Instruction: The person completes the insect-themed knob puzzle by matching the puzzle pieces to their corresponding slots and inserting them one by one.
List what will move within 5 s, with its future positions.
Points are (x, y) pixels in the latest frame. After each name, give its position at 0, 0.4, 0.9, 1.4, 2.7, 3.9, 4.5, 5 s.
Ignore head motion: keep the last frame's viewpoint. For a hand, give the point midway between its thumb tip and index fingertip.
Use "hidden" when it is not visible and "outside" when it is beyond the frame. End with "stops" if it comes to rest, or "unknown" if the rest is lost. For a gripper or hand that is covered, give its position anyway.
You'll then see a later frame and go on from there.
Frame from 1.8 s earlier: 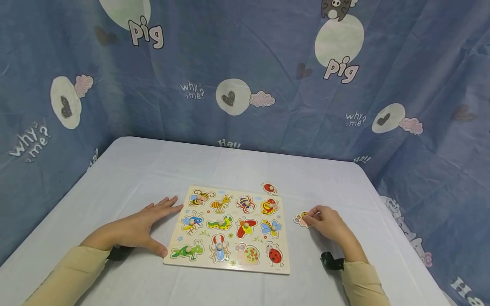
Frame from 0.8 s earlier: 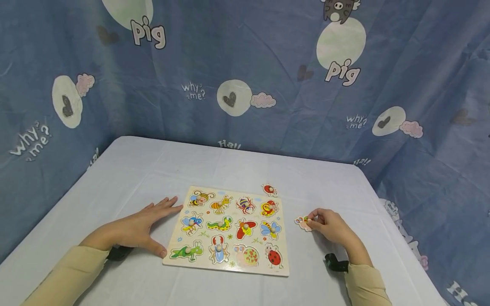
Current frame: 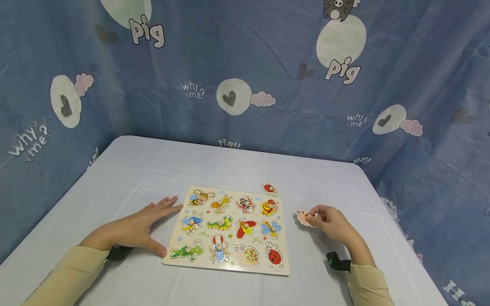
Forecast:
snail puzzle piece: (306, 218) (304, 217) (297, 217) (286, 221) (247, 252) stops
right hand: (300, 217) (297, 217) (291, 217) (279, 220) (241, 252) (241, 255) (261, 207) (264, 190)

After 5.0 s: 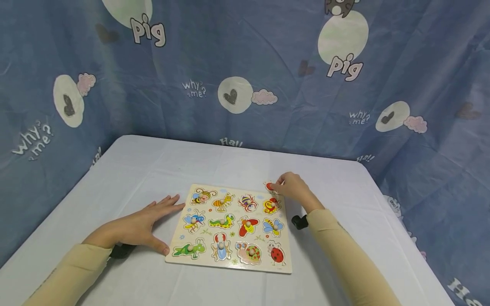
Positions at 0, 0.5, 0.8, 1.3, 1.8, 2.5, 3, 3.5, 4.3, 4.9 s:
red ladybug puzzle piece: (272, 187) (272, 187) (275, 186) (287, 185) (297, 188) (301, 189) (301, 190) (304, 201) (300, 215) (294, 229)
right hand: (266, 188) (266, 190) (270, 186) (282, 185) (290, 187) (293, 189) (294, 189) (296, 199) (292, 213) (286, 227)

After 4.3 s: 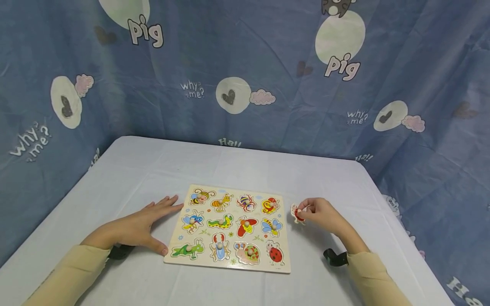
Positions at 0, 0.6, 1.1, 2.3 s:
red ladybug puzzle piece: (299, 214) (293, 229) (282, 243) (276, 253)
right hand: (290, 213) (284, 227) (275, 241) (268, 251)

